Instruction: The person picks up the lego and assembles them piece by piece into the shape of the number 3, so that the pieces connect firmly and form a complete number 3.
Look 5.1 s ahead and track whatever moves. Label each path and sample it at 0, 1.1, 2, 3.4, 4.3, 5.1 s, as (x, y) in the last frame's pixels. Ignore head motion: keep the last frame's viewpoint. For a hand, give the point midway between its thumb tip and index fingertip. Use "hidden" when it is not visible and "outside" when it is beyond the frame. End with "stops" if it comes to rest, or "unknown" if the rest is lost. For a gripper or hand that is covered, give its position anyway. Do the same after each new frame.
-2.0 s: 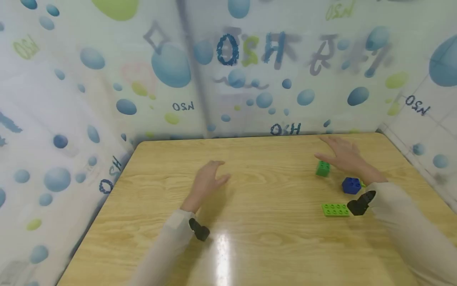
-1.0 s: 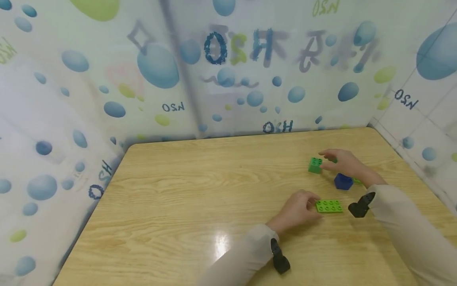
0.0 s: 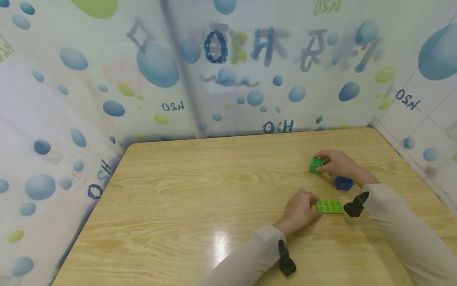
small green square brick: (316, 166) (329, 179) (335, 194) (339, 203) stops
right hand: (311, 162) (325, 178) (332, 194) (336, 202) stops

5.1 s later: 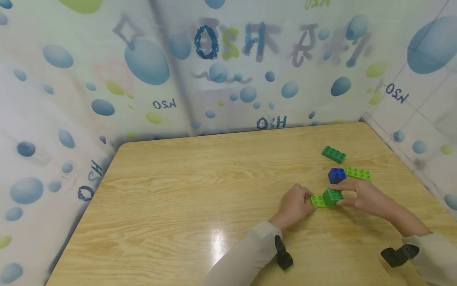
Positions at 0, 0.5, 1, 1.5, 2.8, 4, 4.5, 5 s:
right hand: (329, 195) (329, 196) (329, 194) (344, 173) (342, 150) (334, 155) (335, 154) (339, 152)

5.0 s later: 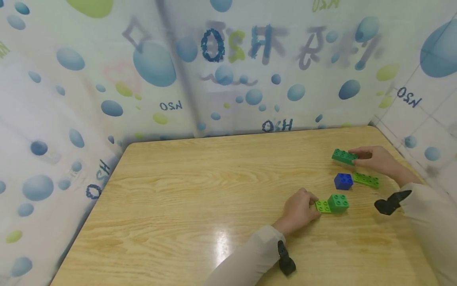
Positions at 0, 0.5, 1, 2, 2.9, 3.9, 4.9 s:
long dark green brick: (344, 157) (345, 162) (343, 175) (335, 195) stops
right hand: (347, 156) (348, 161) (346, 175) (338, 194) (338, 197) (338, 199) (350, 178)

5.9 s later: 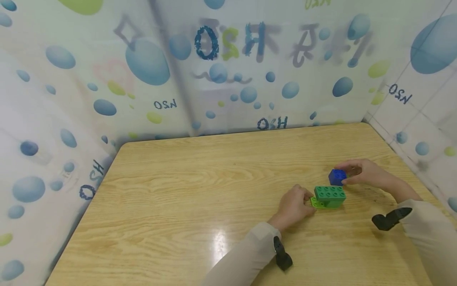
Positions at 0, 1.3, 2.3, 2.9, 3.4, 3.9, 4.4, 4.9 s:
blue square brick: (337, 177) (344, 173) (342, 187) stops
right hand: (335, 175) (342, 171) (340, 184) stops

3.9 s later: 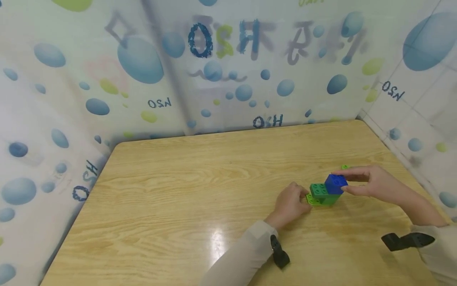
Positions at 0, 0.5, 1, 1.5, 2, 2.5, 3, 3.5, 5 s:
lime green flat plate: (346, 167) (346, 167) (346, 167) (346, 167) (346, 167) (346, 167) (354, 170) (354, 169) (356, 166)
right hand: (335, 182) (334, 181) (335, 180) (346, 175) (356, 169) stops

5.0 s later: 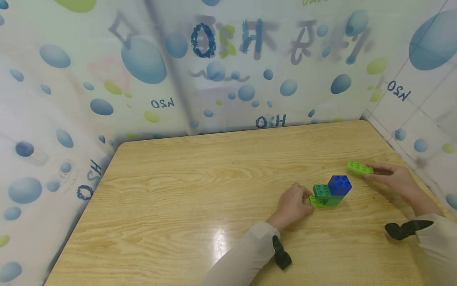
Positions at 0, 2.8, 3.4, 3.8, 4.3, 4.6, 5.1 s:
lime green flat plate: (360, 168) (337, 168) (338, 173) (337, 176) stops
right hand: (361, 170) (343, 169) (343, 174) (342, 177) stops

